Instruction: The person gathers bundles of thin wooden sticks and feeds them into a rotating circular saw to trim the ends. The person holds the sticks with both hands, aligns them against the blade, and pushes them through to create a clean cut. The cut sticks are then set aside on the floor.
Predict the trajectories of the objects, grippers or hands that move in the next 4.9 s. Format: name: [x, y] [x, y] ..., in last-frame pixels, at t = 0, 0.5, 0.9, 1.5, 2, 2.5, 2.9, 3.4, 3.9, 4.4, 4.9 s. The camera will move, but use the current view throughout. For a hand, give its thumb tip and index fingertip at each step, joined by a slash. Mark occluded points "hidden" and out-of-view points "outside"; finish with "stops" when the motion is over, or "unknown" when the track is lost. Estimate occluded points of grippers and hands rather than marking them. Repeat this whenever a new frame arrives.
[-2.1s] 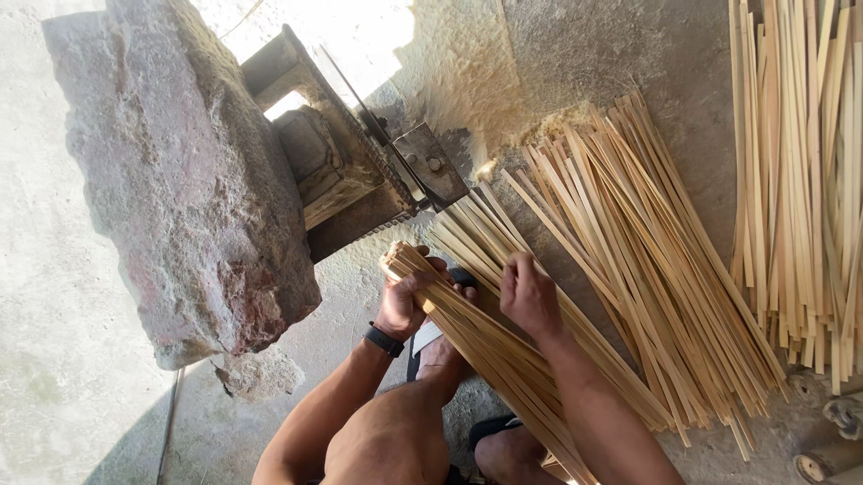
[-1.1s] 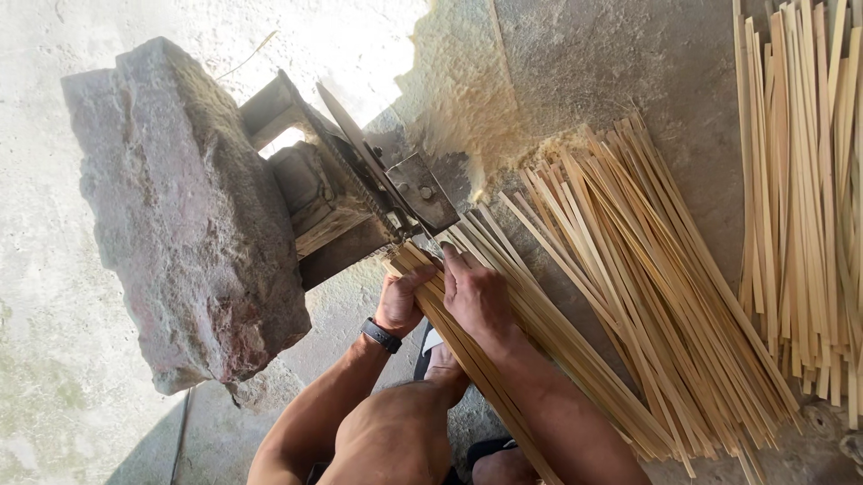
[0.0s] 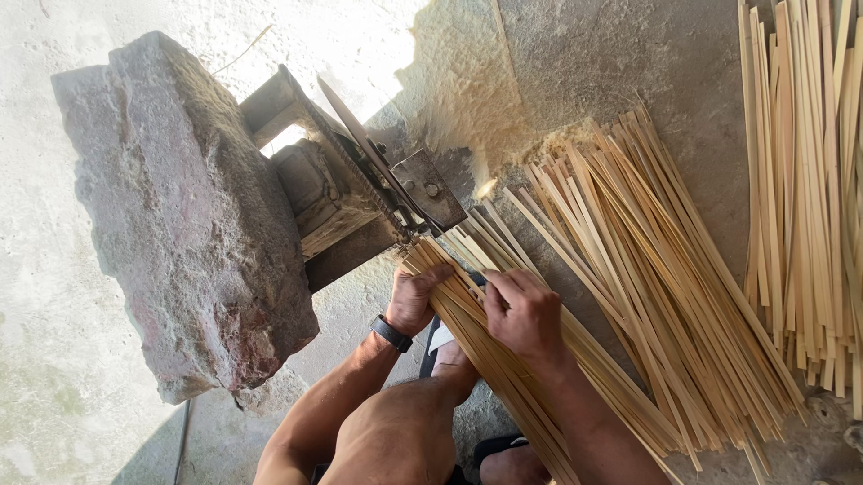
right hand: [490, 282]/[492, 268] [474, 277]/[475, 262] [462, 268]/[464, 252] [467, 329]/[478, 307] [476, 309]/[485, 305] [462, 265]/[463, 255] [488, 286]/[496, 275] [456, 264]/[459, 255] [487, 296]/[487, 286] [465, 268]/[465, 266] [485, 307]/[493, 277]

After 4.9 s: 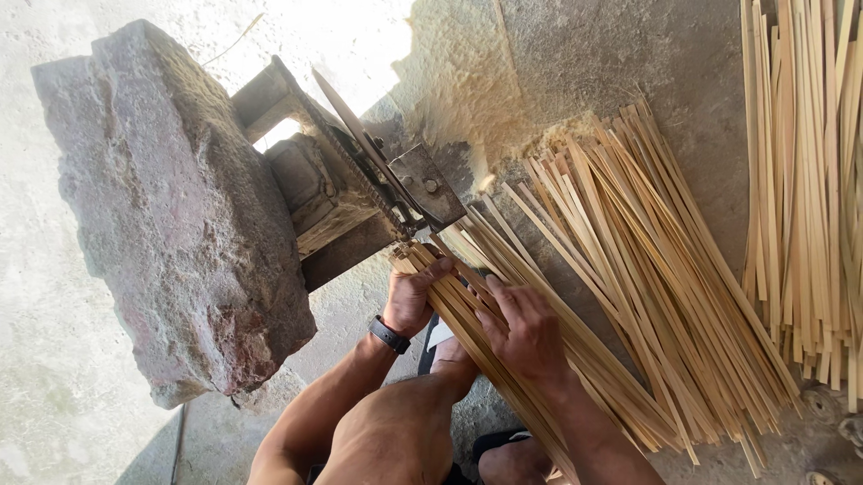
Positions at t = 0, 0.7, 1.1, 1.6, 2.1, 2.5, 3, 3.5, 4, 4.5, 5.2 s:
right hand: [485, 305]/[492, 274] [479, 275]/[481, 256] [472, 278]/[471, 260] [491, 294]/[496, 270] [462, 269]/[464, 255] [490, 277]/[490, 268] [478, 287]/[476, 265] [450, 259]/[454, 245] [476, 292]/[477, 277] [461, 265]/[462, 253] [485, 303]/[491, 300]

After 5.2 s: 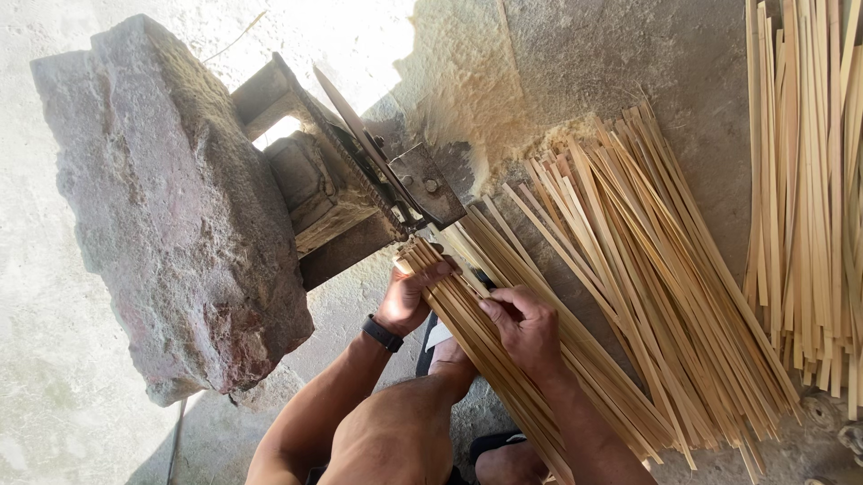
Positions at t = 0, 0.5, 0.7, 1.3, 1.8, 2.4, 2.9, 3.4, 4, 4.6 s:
right hand: [485, 304]/[491, 301] [459, 263]/[459, 260] [460, 263]/[460, 263] [485, 301]/[486, 293] [452, 256]/[455, 243] [480, 284]/[481, 269] [489, 294]/[495, 274] [482, 293]/[477, 277] [461, 265]/[464, 256] [484, 297]/[485, 282]

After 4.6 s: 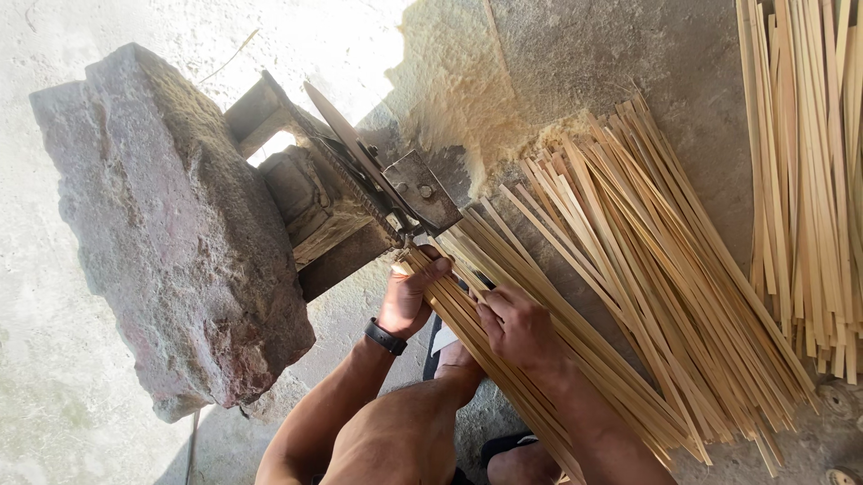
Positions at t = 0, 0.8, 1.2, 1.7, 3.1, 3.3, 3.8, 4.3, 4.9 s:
left hand: [440, 263]/[439, 258] [444, 273]/[442, 265] [434, 277]/[435, 271] [436, 275]/[438, 267] [443, 275]/[442, 263] [440, 282]/[444, 259] [442, 273]/[443, 262] stops
right hand: [480, 300]/[482, 284] [500, 300]/[506, 271] [505, 295]/[500, 276] [444, 255]/[447, 241] [476, 294]/[476, 277] [450, 261]/[453, 245] [482, 304]/[481, 293] [448, 258]/[449, 256] [477, 305]/[478, 294]

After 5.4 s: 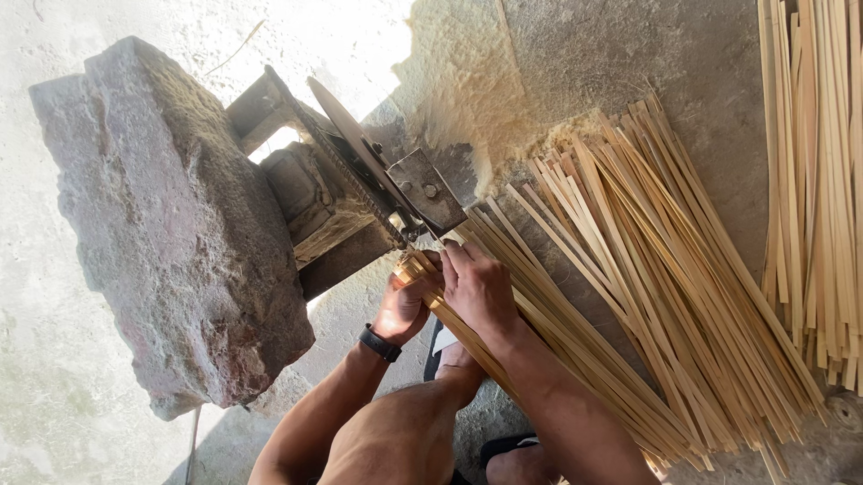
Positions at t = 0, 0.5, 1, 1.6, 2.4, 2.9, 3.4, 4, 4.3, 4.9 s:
bundle of thin wooden sticks: [480, 360] [488, 363] [485, 356] [482, 356] [488, 358] [484, 356] [497, 366] [520, 386] [525, 406] outside
small pile of trimmed wooden sticks: [576, 337] [576, 337] [576, 337] [576, 337] [576, 337] [576, 337] [566, 334] [572, 335] [565, 331] [656, 308]
left hand: [435, 281]/[437, 260] [441, 271]/[442, 273] [435, 282]/[438, 255] [438, 272]/[437, 265] [444, 271]/[441, 263] [442, 282]/[445, 267] [431, 282]/[435, 273] [445, 293]/[449, 285] [447, 311]/[445, 293] [436, 399]/[430, 380]
right hand: [442, 255]/[446, 247] [483, 307]/[480, 295] [467, 269]/[466, 260] [480, 311]/[483, 293] [484, 313]/[486, 291] [444, 255]/[448, 256] [539, 356]/[567, 283] [535, 382]/[580, 304] [562, 374]/[580, 309] [666, 378]/[700, 330]

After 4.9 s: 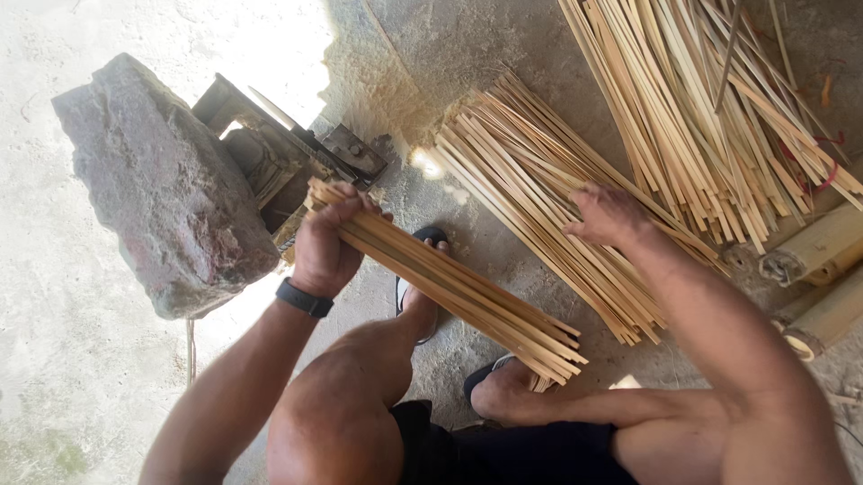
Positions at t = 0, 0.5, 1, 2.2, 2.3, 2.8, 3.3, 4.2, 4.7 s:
bundle of thin wooden sticks: [445, 280] [464, 213] [439, 274] [413, 248] [414, 248] stops
thin wooden stick: hidden hidden hidden [454, 232] [453, 230] [457, 223] [461, 220] [469, 215] [469, 215]
left hand: [356, 203]/[350, 191] [404, 88]/[409, 87] [393, 205]/[393, 204] [370, 204]/[369, 201] [370, 205]/[371, 203] [371, 196]/[371, 195] [377, 202]/[379, 197] [373, 195]/[371, 193] [373, 202]/[373, 189]
right hand: [560, 233]/[571, 192] [495, 276]/[503, 242] [442, 288]/[445, 255] [401, 200]/[403, 202] [393, 198]/[396, 199] [406, 198]/[409, 187] [376, 188]/[377, 183] [396, 192]/[396, 180] [392, 195]/[392, 192]

